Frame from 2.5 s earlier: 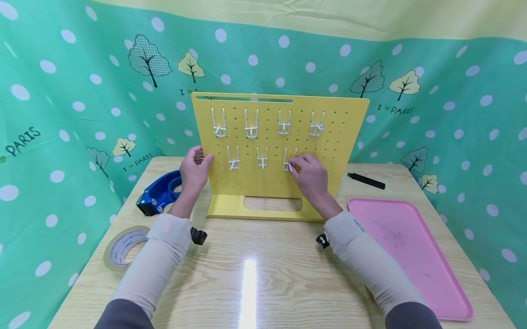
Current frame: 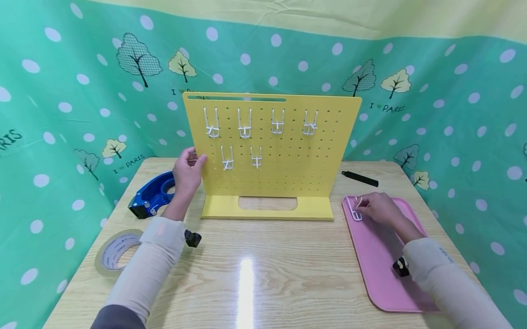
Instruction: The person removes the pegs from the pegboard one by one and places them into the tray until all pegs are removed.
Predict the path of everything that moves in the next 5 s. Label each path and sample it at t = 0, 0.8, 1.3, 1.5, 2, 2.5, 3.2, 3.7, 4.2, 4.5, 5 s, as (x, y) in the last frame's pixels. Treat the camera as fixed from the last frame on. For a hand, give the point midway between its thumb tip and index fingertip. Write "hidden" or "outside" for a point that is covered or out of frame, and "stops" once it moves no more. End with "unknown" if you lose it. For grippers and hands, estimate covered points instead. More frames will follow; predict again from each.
white wire peg hook: (256, 159) (256, 159) (256, 159) (256, 159) (256, 159) (256, 159) (256, 159) (256, 161) (284, 165) (307, 169) (349, 176)
right hand: (355, 211) (362, 203) (348, 185) (326, 181) (280, 167) (256, 161) (251, 159) (254, 161) (282, 165) (305, 169) (349, 176)

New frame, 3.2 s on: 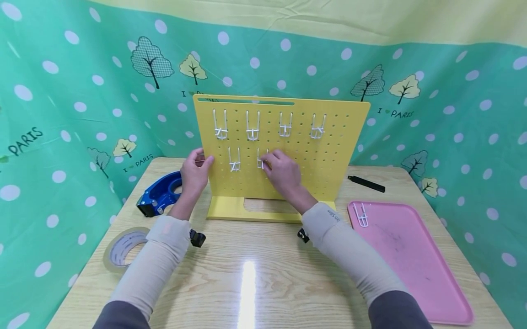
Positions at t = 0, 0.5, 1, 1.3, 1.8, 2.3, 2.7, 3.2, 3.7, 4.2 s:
white wire peg hook: (263, 161) (263, 162) (291, 167) (314, 172) (356, 180) (381, 200) (378, 213) stops
right hand: (258, 161) (261, 162) (289, 167) (312, 172) (355, 180) (379, 202) (379, 213) (378, 214) (384, 196) (355, 178)

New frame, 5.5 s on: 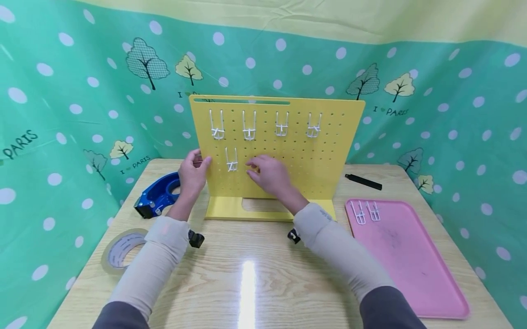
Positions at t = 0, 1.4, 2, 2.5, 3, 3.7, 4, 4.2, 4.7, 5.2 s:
white wire peg hook: (232, 163) (232, 162) (240, 163) (271, 172) (314, 177) (372, 184) (389, 192) (392, 200) (390, 215) (390, 215)
right hand: (243, 169) (227, 164) (237, 166) (267, 173) (311, 180) (371, 186) (388, 195) (391, 204) (390, 218) (390, 219)

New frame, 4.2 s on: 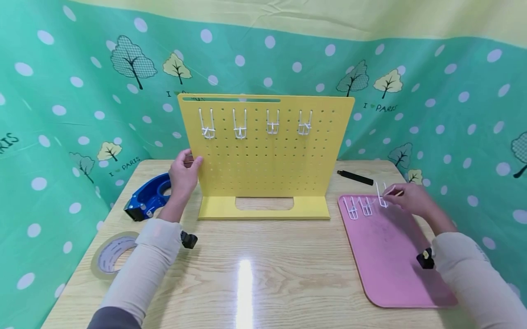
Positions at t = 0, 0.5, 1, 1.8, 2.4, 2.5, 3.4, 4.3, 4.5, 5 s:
white wire peg hook: (383, 196) (381, 210) stops
white wire peg hook: (305, 125) (305, 125) (305, 125) (305, 125) (305, 125) (305, 125) (304, 126) (330, 140) (347, 152) (383, 180)
right hand: (382, 199) (381, 213) (382, 214) (386, 183) (338, 145) (329, 139) (304, 124) (330, 141) (348, 153) (381, 181)

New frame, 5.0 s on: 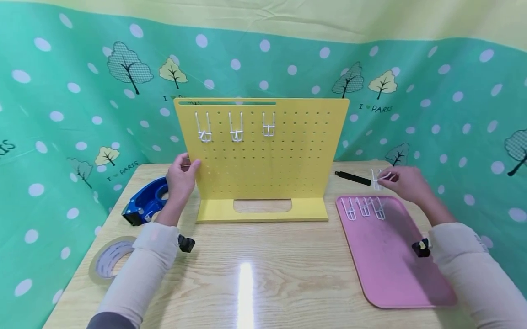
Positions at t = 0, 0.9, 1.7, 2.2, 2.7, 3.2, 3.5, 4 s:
white wire peg hook: (379, 180) (392, 208) stops
right hand: (378, 181) (391, 211) (399, 192) (376, 169) (336, 153) (298, 138) (282, 130) (267, 125)

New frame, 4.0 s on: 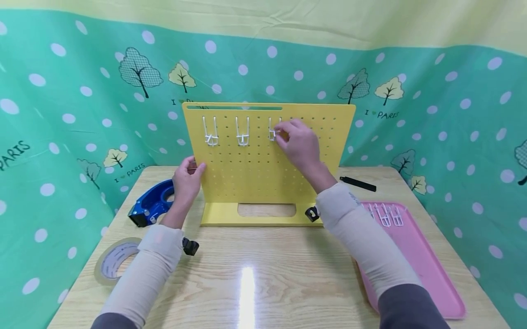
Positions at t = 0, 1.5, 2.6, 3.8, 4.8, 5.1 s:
white wire peg hook: (274, 132) (325, 172) (362, 238) (362, 240) hidden hidden
right hand: (273, 130) (324, 173) (360, 238) (359, 213) (295, 168) (275, 154)

